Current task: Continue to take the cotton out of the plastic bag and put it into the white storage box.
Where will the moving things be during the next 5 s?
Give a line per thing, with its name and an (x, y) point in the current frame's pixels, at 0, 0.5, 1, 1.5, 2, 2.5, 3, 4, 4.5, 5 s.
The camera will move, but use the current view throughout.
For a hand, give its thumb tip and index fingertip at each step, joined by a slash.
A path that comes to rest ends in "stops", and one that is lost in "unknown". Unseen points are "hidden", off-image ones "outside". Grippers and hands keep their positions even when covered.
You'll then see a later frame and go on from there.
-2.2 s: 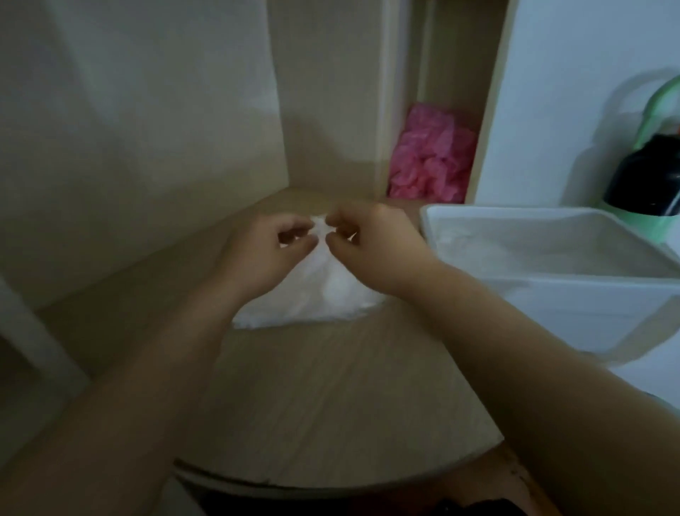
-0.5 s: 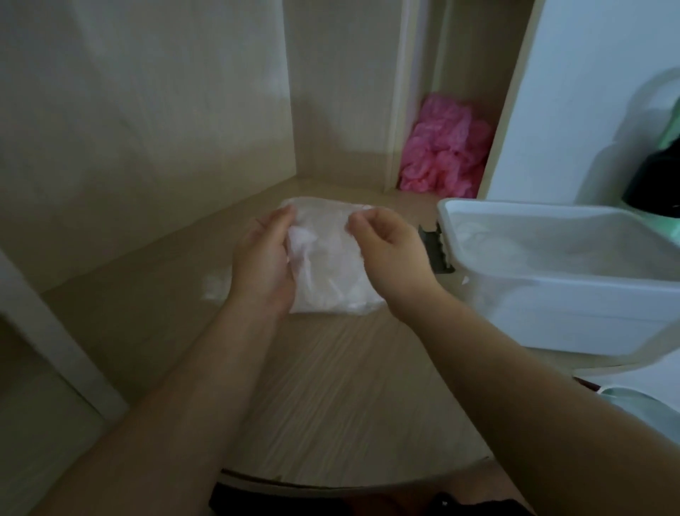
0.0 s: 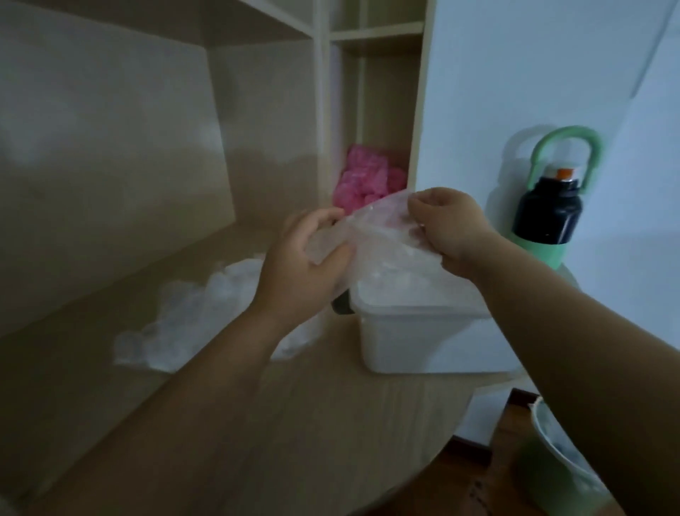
clear disposable plastic glove: (380, 243) (456, 280) (434, 293) hidden hidden hidden hidden hidden hidden hidden
clear disposable plastic glove: hidden hidden hidden hidden hidden hidden (217, 307) (324, 255) (446, 273) (433, 290)
left hand: (358, 238)/(350, 212) (438, 296)/(431, 276) (414, 315)/(415, 312) (273, 249)/(275, 228) (237, 345)/(221, 341) (226, 347)/(228, 343) (183, 301)/(180, 304) (287, 229)/(286, 224) (418, 279)/(410, 255) (406, 313)/(405, 313)
right hand: (408, 201)/(404, 213) (472, 249)/(475, 227) (459, 310)/(453, 303) (299, 256)/(293, 242) (270, 345)/(268, 315) (270, 350)/(274, 312) (226, 372)/(256, 311) (365, 230)/(364, 234) (485, 249)/(493, 222) (460, 310)/(452, 291)

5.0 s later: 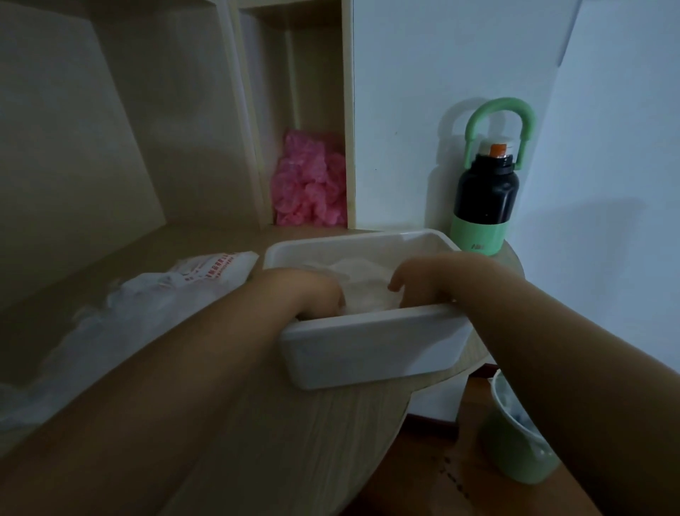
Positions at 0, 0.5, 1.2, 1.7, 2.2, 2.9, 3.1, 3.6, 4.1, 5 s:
clear disposable plastic glove: hidden hidden hidden (127, 333) (119, 311) (336, 269) (358, 274) (336, 235) (336, 215) (367, 293)
left hand: (338, 317)/(340, 315) (173, 258)/(181, 238) (134, 383)/(137, 377) (93, 336)/(83, 340) (42, 278)/(79, 272) (216, 214)/(208, 181) (325, 250)/(332, 243) (311, 148)/(346, 170) (328, 180)/(311, 180) (356, 316)/(349, 304)
right hand: (394, 308)/(389, 286) (208, 261)/(206, 242) (177, 357)/(195, 329) (124, 384)/(186, 322) (134, 290)/(126, 292) (370, 238)/(377, 244) (389, 261)/(404, 241) (338, 194)/(338, 181) (365, 164)/(376, 172) (389, 312)/(379, 289)

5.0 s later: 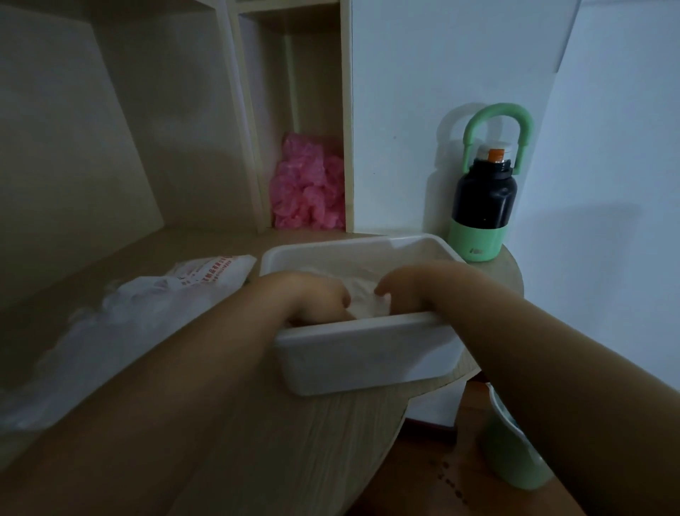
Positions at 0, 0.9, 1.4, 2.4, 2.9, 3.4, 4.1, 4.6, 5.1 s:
left hand: (353, 321)/(346, 309) (124, 359)/(130, 332) (140, 378)/(141, 372) (146, 375)/(134, 365) (83, 359)/(71, 371) (118, 365)/(111, 376) (130, 367)/(104, 328) (149, 387)/(140, 350) (140, 372)/(154, 363)
right hand: (386, 317)/(377, 293) (164, 341)/(154, 318) (166, 375)/(179, 328) (177, 360)/(178, 367) (152, 381)/(181, 343) (159, 379)/(171, 377) (178, 373)/(187, 333) (165, 375)/(169, 337) (161, 372)/(163, 307)

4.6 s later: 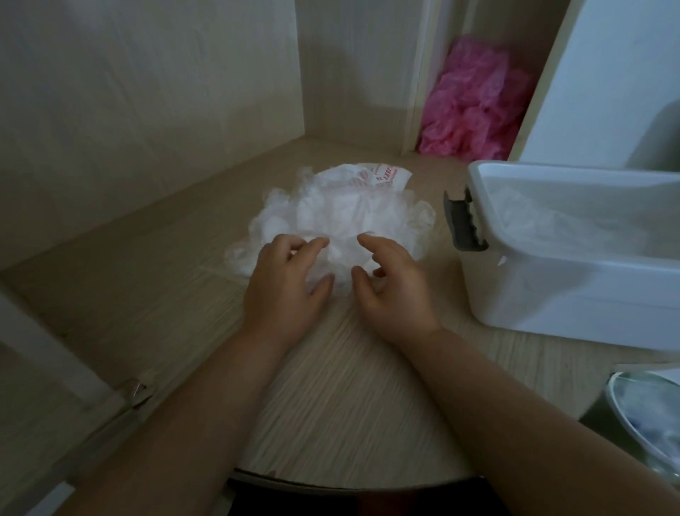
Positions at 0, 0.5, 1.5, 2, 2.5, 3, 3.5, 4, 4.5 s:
clear disposable plastic glove: hidden hidden (322, 248) (331, 249) (310, 199) (354, 223) (271, 245) (334, 296) (436, 239)
left hand: (328, 276)/(324, 240) (337, 258)/(338, 255) (318, 233)/(320, 237) (332, 230)/(331, 240) (279, 149)/(282, 168) (324, 173)/(325, 163) (263, 222)/(227, 209) (319, 280)/(325, 276) (441, 197)/(429, 181)
right hand: (353, 268)/(356, 233) (355, 264)/(374, 200) (355, 251)/(357, 213) (359, 268)/(356, 215) (332, 275)/(348, 213) (384, 153)/(367, 168) (307, 342)/(337, 288) (353, 280)/(358, 296) (432, 156)/(426, 170)

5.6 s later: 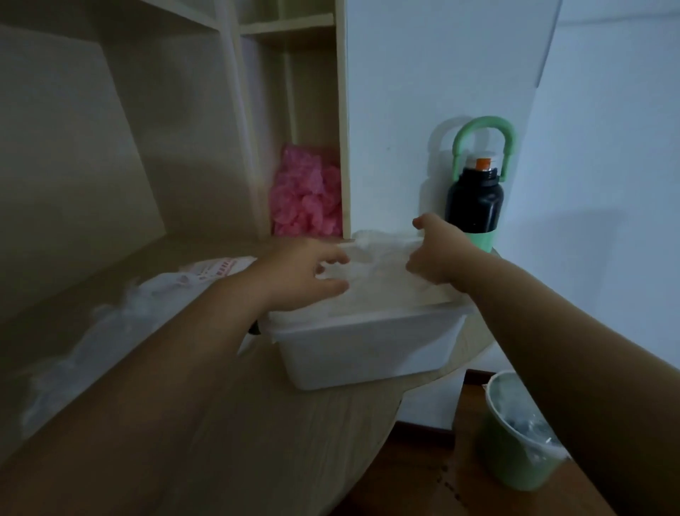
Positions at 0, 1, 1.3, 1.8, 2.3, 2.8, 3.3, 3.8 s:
clear disposable plastic glove: (377, 271) (367, 296) hidden hidden hidden hidden hidden hidden
clear disposable plastic glove: (79, 490) (79, 490) (79, 490) (79, 490) (25, 393) (110, 324) (325, 270) (371, 282)
left hand: (351, 280)/(352, 256) (342, 315)/(349, 311) (263, 255)/(274, 249) (119, 489)/(112, 424) (82, 338)/(112, 339) (189, 309)/(198, 292) (292, 252)/(304, 247) (363, 313)/(352, 306)
right hand: (413, 257)/(413, 218) (389, 308)/(380, 288) (297, 248)/(292, 242) (166, 422)/(169, 389) (123, 361)/(145, 321) (150, 245)/(163, 252) (365, 233)/(362, 228) (396, 253)/(406, 209)

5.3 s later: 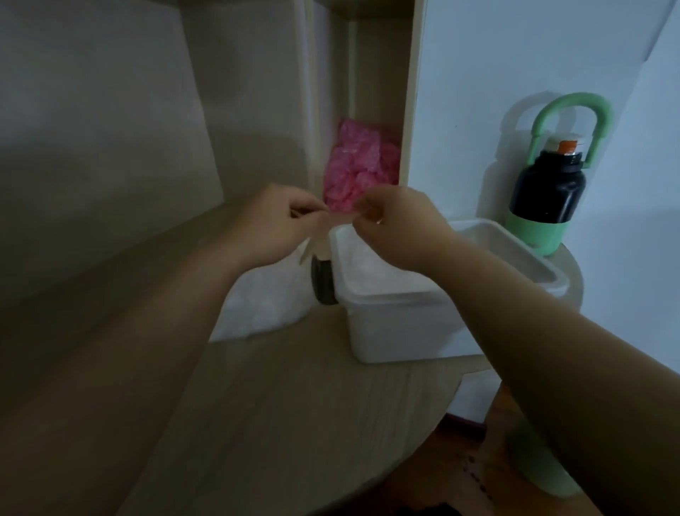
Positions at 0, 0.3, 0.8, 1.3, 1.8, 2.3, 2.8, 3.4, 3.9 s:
clear disposable plastic glove: hidden hidden hidden (227, 319) (210, 327) (197, 287) (195, 253) (415, 255) (428, 273)
left hand: (326, 211)/(333, 206) (209, 287)/(214, 271) (224, 324)/(220, 337) (218, 325)/(211, 314) (207, 321)/(213, 313) (177, 262)/(169, 265) (95, 165)/(99, 188) (314, 159)/(303, 131) (417, 279)/(416, 270)
right hand: (354, 213)/(348, 211) (225, 257)/(213, 239) (252, 330)/(262, 286) (236, 333)/(255, 285) (234, 349)/(232, 302) (203, 328)/(230, 280) (242, 221)/(249, 230) (464, 203)/(461, 209) (431, 246)/(435, 218)

